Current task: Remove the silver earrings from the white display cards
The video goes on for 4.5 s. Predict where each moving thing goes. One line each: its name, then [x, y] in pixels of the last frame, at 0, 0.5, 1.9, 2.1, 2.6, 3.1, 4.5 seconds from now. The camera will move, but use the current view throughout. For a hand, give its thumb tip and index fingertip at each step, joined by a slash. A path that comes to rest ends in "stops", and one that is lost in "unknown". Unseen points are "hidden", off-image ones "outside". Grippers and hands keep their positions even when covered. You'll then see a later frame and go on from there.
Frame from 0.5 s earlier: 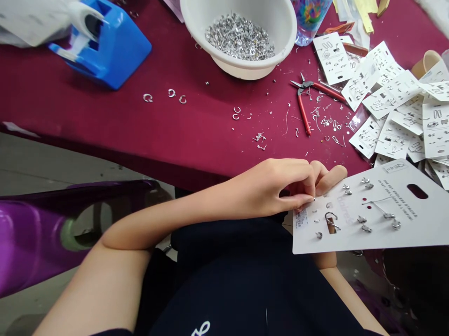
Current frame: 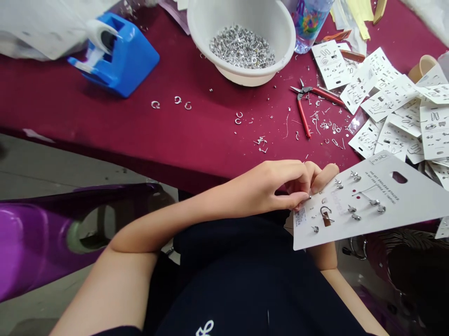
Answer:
white display card with silver earrings: outside outside outside outside outside outside [344, 83]
left hand: [306, 197]/[301, 200] [306, 195]/[300, 198] [181, 26]/[184, 13] [186, 6]/outside outside [219, 20]/[201, 44] [263, 144]/[263, 142]

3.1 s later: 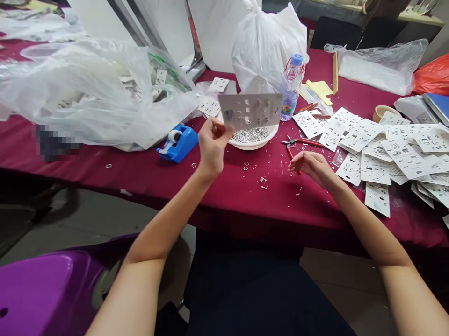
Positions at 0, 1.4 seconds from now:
white display card with silver earrings: [250, 110] [312, 136]
left hand: [232, 124]/[223, 134] [264, 182]/[264, 180]
right hand: [304, 151]/[292, 161] [304, 151]/[311, 140]

